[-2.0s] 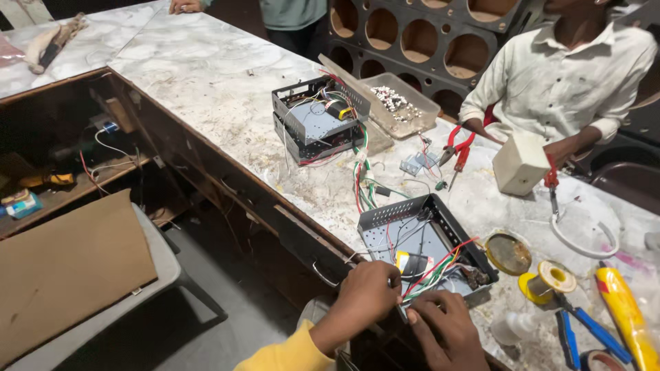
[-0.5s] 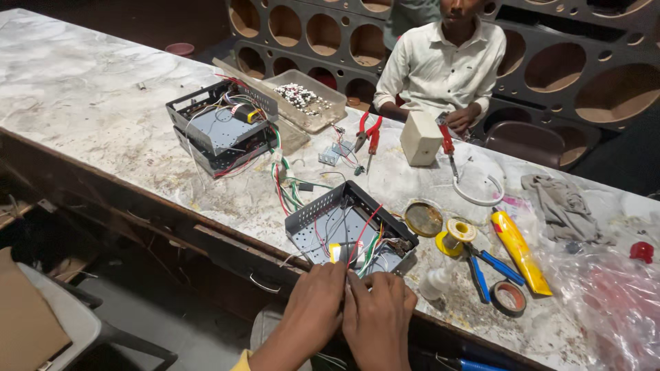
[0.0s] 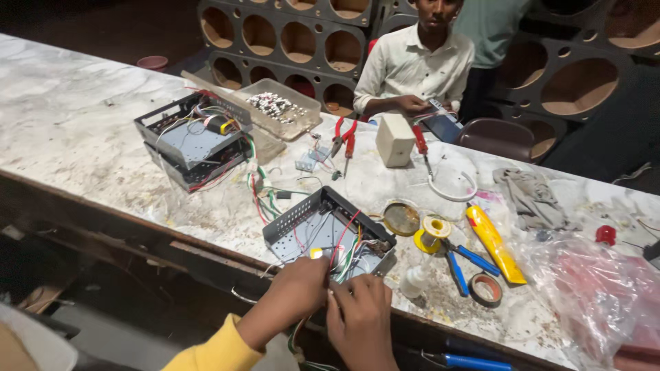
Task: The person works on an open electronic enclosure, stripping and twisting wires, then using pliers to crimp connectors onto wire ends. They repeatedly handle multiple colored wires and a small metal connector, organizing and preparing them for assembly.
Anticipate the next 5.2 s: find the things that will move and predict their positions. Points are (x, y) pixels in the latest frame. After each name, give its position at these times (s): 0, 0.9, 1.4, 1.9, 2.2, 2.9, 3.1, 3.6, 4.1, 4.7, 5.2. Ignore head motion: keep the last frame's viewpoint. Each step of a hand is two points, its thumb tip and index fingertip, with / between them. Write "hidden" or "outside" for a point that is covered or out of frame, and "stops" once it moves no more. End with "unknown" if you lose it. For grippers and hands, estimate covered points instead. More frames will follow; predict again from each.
left hand: (325, 285)/(320, 275) (332, 282)/(326, 259) (325, 291)/(322, 262) (317, 289)/(321, 276) (316, 288)/(321, 277) (326, 309)/(335, 279) (327, 302)/(336, 277) (323, 302)/(330, 282) (326, 302)/(333, 282) (326, 306)/(334, 283) (334, 305)/(338, 281)
right hand: (331, 299)/(333, 282) (341, 304)/(342, 287) (338, 304)/(336, 283) (348, 287)/(350, 278) (341, 305)/(347, 286) (341, 305)/(352, 287) (345, 299)/(355, 287) (344, 294)/(349, 284) stops

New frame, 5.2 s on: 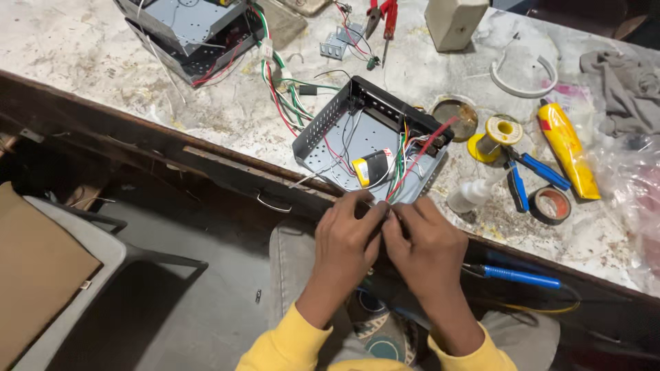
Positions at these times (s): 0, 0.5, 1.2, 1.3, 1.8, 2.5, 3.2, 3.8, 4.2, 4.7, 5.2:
bundle of colored wires: (400, 177) (394, 184) (402, 166) (407, 157) (404, 149) (397, 171) (398, 177) (400, 173) (403, 165) (401, 171) (396, 158)
left hand: (378, 228)/(384, 201) (361, 232)/(351, 213) (372, 220)/(371, 199) (374, 223)/(377, 201) (363, 231)/(373, 196) (377, 202)/(375, 192) (372, 197)/(371, 189) (371, 190)/(366, 177) (377, 179)/(371, 175) (387, 183)/(381, 168) (380, 183)/(378, 175)
right hand: (391, 217)/(394, 209) (407, 205)/(407, 194) (399, 209)/(395, 198) (395, 201)/(394, 191) (391, 187)/(390, 177) (394, 195)/(397, 184) (391, 216)/(390, 200) (397, 223)/(388, 206) (404, 214)/(403, 189) (413, 210)/(416, 184) (414, 212)/(415, 186)

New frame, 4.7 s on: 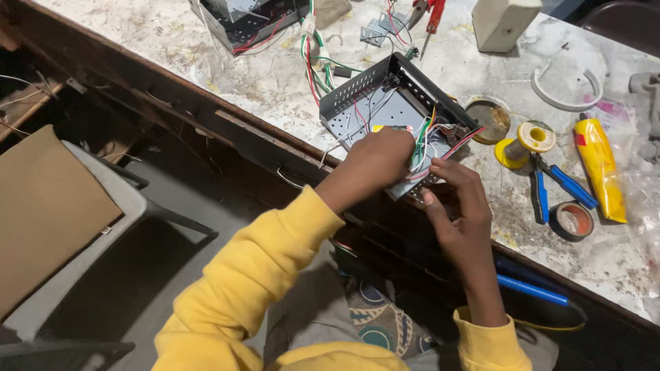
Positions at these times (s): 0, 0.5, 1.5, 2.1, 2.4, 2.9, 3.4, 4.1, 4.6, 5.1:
bundle of colored wires: (421, 160) (418, 146) (355, 158) (383, 172) (375, 163) (370, 186) (374, 178) (352, 136) (355, 126) (346, 119)
yellow and black transformer: (387, 129) (387, 129) (387, 129) (387, 129) (391, 137) (402, 155) (379, 152) (369, 129) (387, 152) (383, 162)
left hand: (404, 170)/(401, 154) (398, 167)/(397, 159) (346, 137)/(329, 115) (372, 152)/(377, 130) (376, 154)/(385, 125) (394, 176)/(389, 158) (379, 157)/(384, 144) (368, 161)/(365, 156) (373, 154)/(365, 153) (372, 135)/(354, 145)
right hand: (427, 195)/(434, 170) (427, 198)/(433, 172) (395, 198)/(402, 180) (395, 199)/(401, 180) (396, 204)/(401, 178) (404, 204)/(408, 188) (421, 163)/(412, 159) (410, 154)/(403, 158) (409, 161)/(407, 160) (407, 161)/(402, 157)

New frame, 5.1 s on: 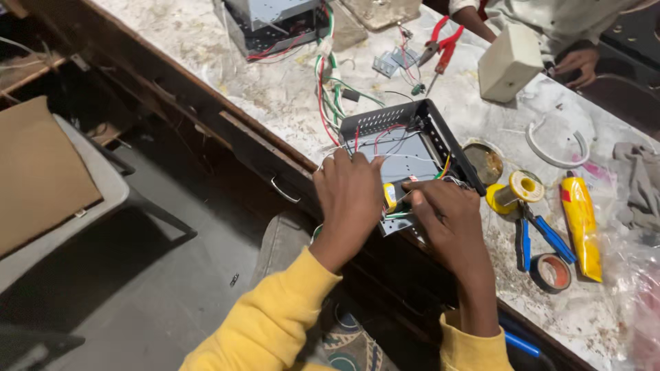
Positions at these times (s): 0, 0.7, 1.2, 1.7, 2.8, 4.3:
bundle of colored wires: (358, 142) (355, 140) (359, 142) (365, 137) (366, 142) (388, 144)
yellow and black transformer: (397, 193) (396, 194) (400, 196) (401, 198) (401, 198) (404, 205)
left hand: (381, 161)/(362, 168) (392, 173)/(365, 166) (377, 177)/(363, 168) (372, 171)/(361, 155) (379, 169)/(366, 171) (382, 165)/(370, 127)

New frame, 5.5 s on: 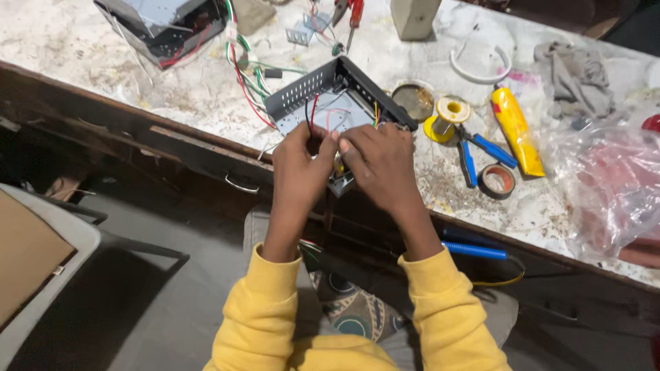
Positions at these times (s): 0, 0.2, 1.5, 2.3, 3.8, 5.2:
open black metal enclosure: (338, 115) (340, 114) (335, 118) (321, 119) stops
blue-handled wire cutters: (476, 153) (476, 153) (476, 153) (476, 153) (393, 169) (405, 189)
bundle of colored wires: (312, 115) (318, 111) (335, 90) (357, 112) (372, 133) (390, 159)
yellow and black transformer: (339, 165) (340, 163) (327, 164) (306, 153) stops
left hand: (331, 133)/(323, 140) (331, 122)/(326, 127) (309, 104)/(329, 99) (333, 113)/(347, 116) (361, 135)/(364, 134) (393, 163)/(394, 153)
right hand: (343, 147)/(342, 141) (343, 145)/(342, 141) (343, 143)/(341, 140) (345, 123)/(346, 114) (379, 170)/(389, 155) (392, 191)/(391, 175)

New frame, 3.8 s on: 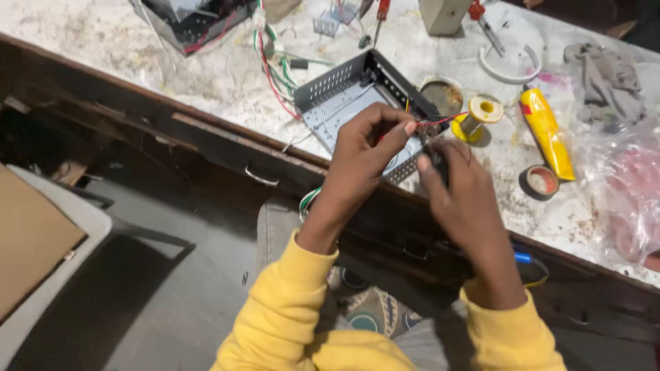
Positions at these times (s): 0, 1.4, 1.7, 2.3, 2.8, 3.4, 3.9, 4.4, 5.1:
blue-handled wire cutters: (437, 163) (442, 184) (456, 174) (460, 175) (453, 181) (453, 182) (444, 182) (436, 202) (455, 176)
bundle of colored wires: (421, 125) (436, 152) (444, 150) (448, 155) (452, 155) (450, 150) (450, 150) (431, 145) (445, 145)
left hand: (410, 126)/(412, 125) (440, 157)/(440, 147) (435, 151)/(433, 149) (435, 148)/(435, 154) (439, 154)/(443, 155) (438, 151)/(440, 151) (443, 148)/(439, 151) (420, 139)/(423, 142) (437, 145)/(440, 144)
right hand: (424, 163)/(434, 148) (430, 185)/(428, 170) (444, 173)/(458, 142) (448, 168)/(459, 145) (438, 175)/(449, 167) (435, 176)/(437, 166) (425, 183)/(429, 185) (445, 172)/(427, 202) (437, 171)/(447, 144)

